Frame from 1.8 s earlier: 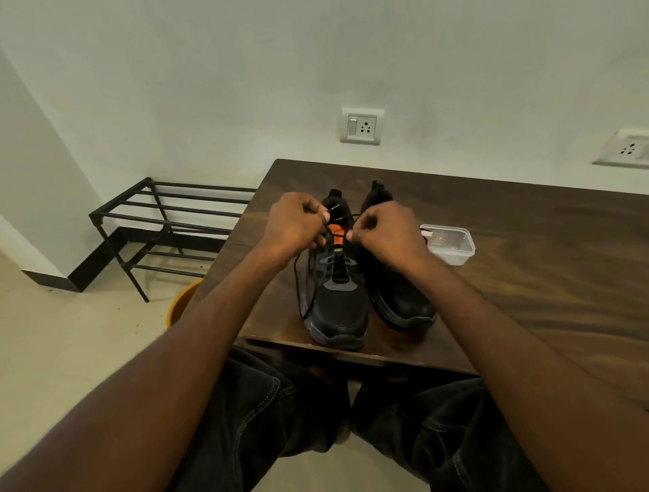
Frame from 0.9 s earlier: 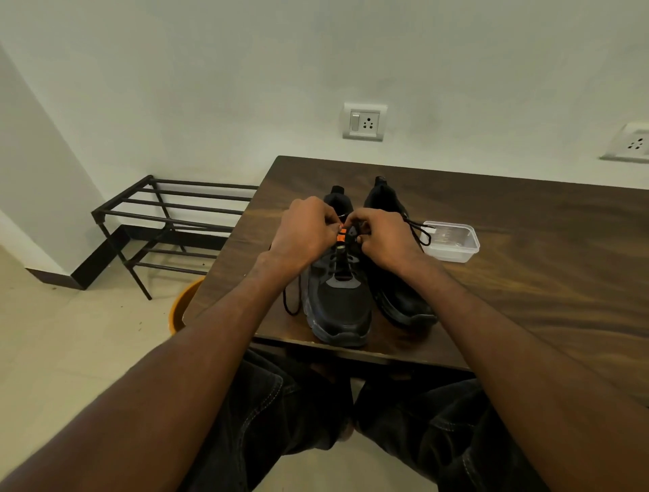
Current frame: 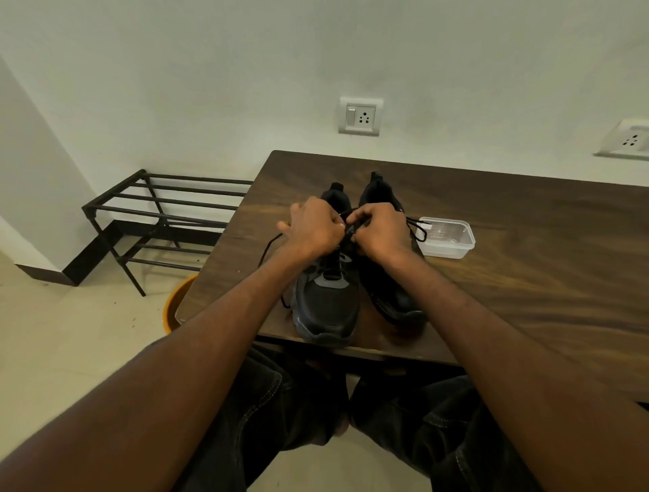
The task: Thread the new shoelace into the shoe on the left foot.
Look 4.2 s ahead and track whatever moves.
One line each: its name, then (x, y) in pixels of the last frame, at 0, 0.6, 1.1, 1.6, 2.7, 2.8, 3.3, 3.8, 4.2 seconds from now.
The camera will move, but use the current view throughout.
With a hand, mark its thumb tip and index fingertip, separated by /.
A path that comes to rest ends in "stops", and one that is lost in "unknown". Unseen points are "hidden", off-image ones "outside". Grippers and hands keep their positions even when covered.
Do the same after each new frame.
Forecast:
black shoelace: (338, 240) (333, 235) (333, 236) (332, 236) (332, 239) (333, 239) (327, 242) (312, 243) (309, 244)
left hand: (338, 221)/(342, 231) (309, 226)/(321, 217) (313, 226)/(321, 219) (315, 224)/(314, 229) (307, 223)/(305, 227) (307, 224)/(306, 226) (324, 201)/(320, 232) (323, 222)/(323, 236) (308, 214)/(308, 224)
right hand: (354, 232)/(346, 221) (372, 216)/(367, 221) (345, 233)/(346, 232) (343, 233)/(343, 225) (356, 231)/(354, 229) (358, 229)/(358, 228) (334, 243)/(315, 237) (306, 246)/(324, 234) (302, 240)/(313, 231)

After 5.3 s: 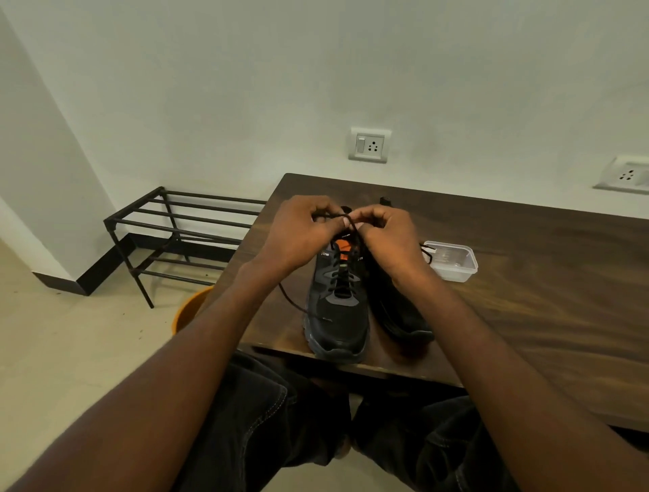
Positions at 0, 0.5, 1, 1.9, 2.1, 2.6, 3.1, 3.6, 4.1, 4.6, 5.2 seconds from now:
black shoelace: (344, 231) (345, 232) (343, 256) (344, 251) (344, 251) (347, 246) (349, 240) stops
left hand: (345, 218)/(344, 222) (343, 216)/(341, 234) (332, 247)/(325, 248) (324, 241)/(314, 249) (323, 240)/(309, 249) (333, 221)/(331, 224) (339, 224)/(353, 227) (350, 229)/(346, 221) (355, 225)/(345, 230) (343, 238)/(336, 234) (346, 235)/(345, 235)
right hand: (362, 225)/(348, 219) (366, 217)/(365, 230) (352, 263)/(364, 242) (373, 240)/(373, 247) (373, 247)/(377, 257) (368, 232)/(365, 238) (361, 233)/(353, 232) (356, 238)/(352, 228) (365, 221)/(356, 232) (363, 225)/(363, 234) (349, 228)/(349, 236)

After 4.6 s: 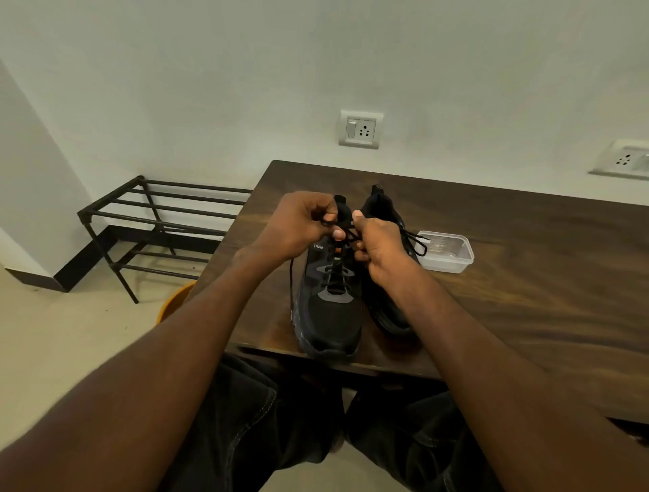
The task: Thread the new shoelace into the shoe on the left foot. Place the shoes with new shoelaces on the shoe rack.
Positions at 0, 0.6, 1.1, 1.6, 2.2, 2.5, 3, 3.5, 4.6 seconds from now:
black sneaker with orange tongue tab: (328, 288) (328, 288) (328, 288) (328, 288) (328, 288) (332, 284) (331, 275) (322, 278) (340, 274)
black sneaker with orange tongue tab: (387, 271) (387, 271) (387, 271) (387, 271) (387, 271) (398, 274) (397, 273) (395, 266) (280, 272)
black shoelace: (342, 233) (340, 232) (330, 236) (336, 242) (336, 245) (333, 245) (336, 239) hidden (340, 246)
left hand: (333, 229)/(326, 226) (337, 226)/(335, 226) (331, 229)/(329, 228) (312, 228)/(312, 232) (300, 238)/(300, 245) (352, 280)/(305, 252) (342, 250)/(305, 218) (399, 239)/(405, 236) (272, 261)/(269, 247)
right hand: (354, 215)/(355, 224) (339, 218)/(339, 227) (328, 238)/(336, 229) (399, 243)/(398, 245) (409, 254)/(404, 253) (385, 255)/(409, 245) (371, 280)/(408, 250) (291, 306)/(304, 267) (344, 277)/(358, 252)

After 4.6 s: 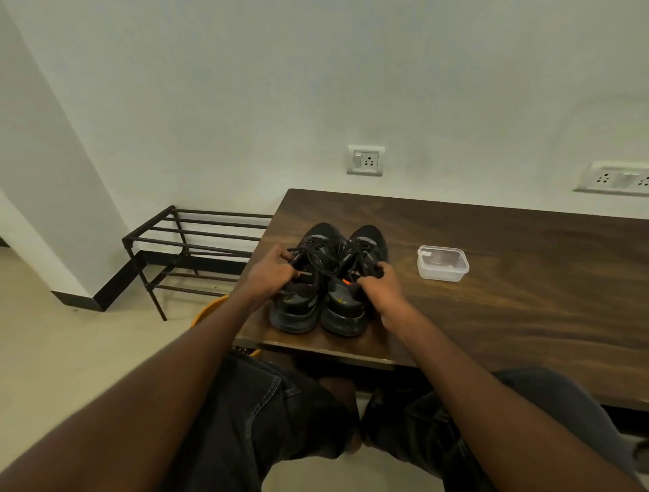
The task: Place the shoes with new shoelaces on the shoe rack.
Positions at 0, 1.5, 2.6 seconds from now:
black sneaker with orange tongue tab: (353, 282) (255, 200) (241, 229)
black sneaker with orange tongue tab: (306, 278) (217, 201) (213, 225)
black shoelace: (352, 259) (256, 182) (242, 214)
left hand: (296, 273)/(293, 262) (202, 197)/(207, 193) (206, 218)/(208, 223)
right hand: (356, 284)/(367, 264) (258, 197)/(271, 188) (243, 225)/(252, 222)

